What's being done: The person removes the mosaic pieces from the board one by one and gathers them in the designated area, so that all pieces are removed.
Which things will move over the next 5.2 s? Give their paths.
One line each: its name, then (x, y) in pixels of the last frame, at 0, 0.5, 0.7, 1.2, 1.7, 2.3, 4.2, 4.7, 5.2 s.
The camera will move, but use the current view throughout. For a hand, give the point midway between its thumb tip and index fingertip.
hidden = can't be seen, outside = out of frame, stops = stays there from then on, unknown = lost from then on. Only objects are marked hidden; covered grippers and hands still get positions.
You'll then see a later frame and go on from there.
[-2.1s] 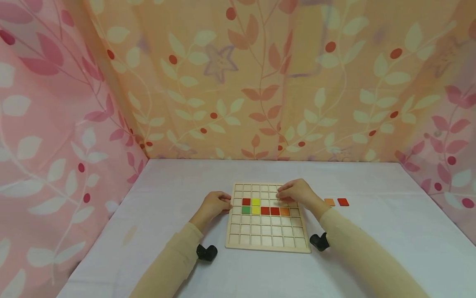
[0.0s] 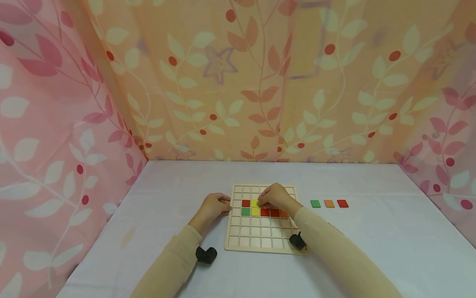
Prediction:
yellow square mosaic tile: (254, 204) (255, 203) (255, 203) (257, 201) (284, 193) (317, 194) hidden hidden hidden
right hand: (256, 203) (256, 201) (256, 201) (257, 197) (286, 190) (319, 191) unknown

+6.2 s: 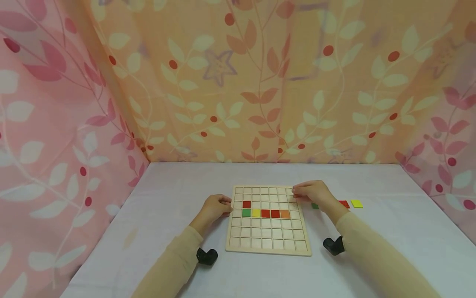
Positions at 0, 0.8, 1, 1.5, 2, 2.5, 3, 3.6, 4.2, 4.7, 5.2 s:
right hand: (293, 190) (257, 199) (254, 201) (249, 203) (248, 203) (248, 203) (248, 203) (244, 203) stops

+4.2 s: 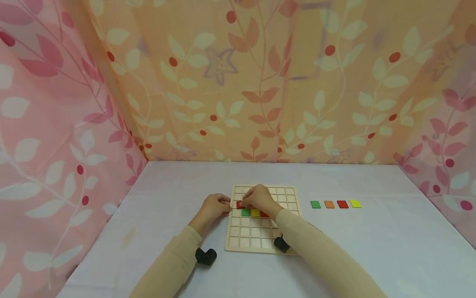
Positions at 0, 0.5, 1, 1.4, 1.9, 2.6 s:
red square mosaic tile: (240, 204) (240, 205) (240, 205) (252, 197) (279, 192) (317, 192)
right hand: (240, 204) (240, 206) (241, 204) (252, 195) (280, 190) (319, 188)

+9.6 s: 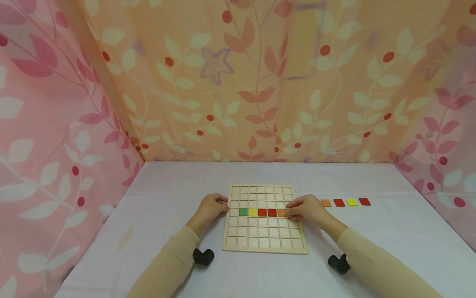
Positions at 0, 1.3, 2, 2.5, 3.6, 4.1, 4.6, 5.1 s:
orange square mosaic tile: (281, 213) (281, 213) (282, 213) (281, 212) (311, 215) (318, 216) stops
right hand: (286, 212) (283, 213) (284, 213) (283, 211) (313, 212) (320, 215) stops

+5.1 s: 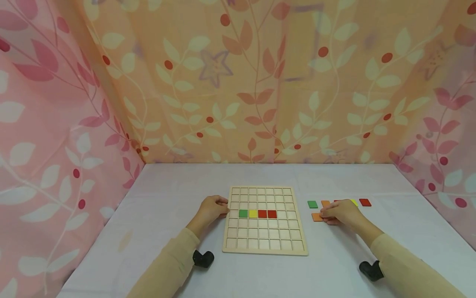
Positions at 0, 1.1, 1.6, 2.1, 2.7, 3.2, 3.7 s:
right hand: (321, 215) (316, 211) (295, 212) (281, 213) (275, 215) stops

